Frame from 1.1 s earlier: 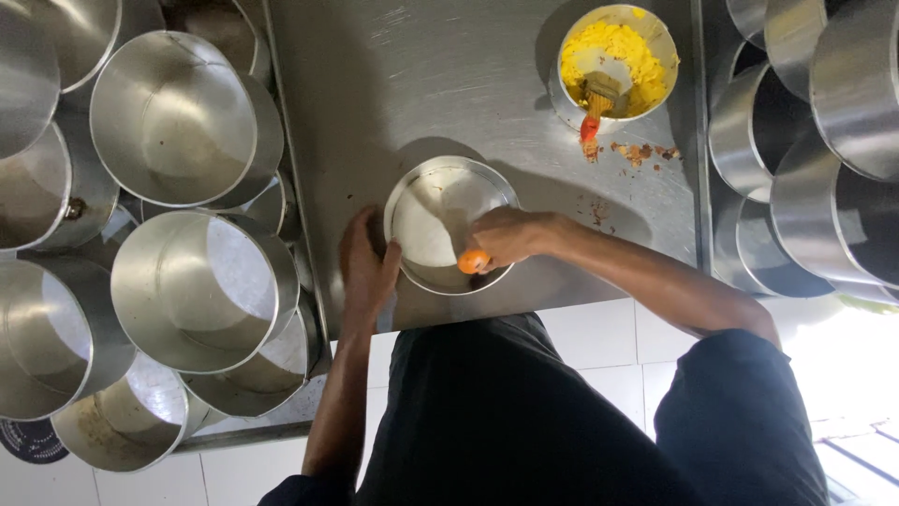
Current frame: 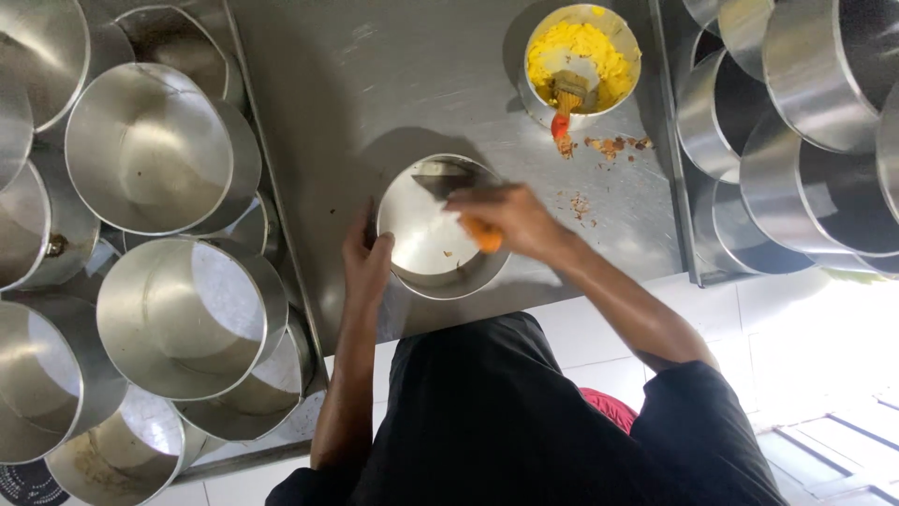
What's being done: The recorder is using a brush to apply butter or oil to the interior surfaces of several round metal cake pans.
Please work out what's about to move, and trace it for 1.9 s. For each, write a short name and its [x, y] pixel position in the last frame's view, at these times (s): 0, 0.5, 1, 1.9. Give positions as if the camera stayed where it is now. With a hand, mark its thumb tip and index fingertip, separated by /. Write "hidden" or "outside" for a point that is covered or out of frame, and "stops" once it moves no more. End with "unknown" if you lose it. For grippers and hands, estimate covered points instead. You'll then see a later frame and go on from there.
round metal cake pan: [442, 226] [434, 211] [428, 204] [417, 194]
orange-handled metal scraper: [464, 211] [474, 202] [453, 252] [482, 237]
left hand: [385, 235]/[371, 202] [383, 229]/[362, 191] [374, 229]/[354, 186] [386, 222]/[339, 184]
right hand: [466, 225]/[452, 209] [472, 222]/[457, 213] [464, 262]/[446, 262] [478, 241]/[474, 228]

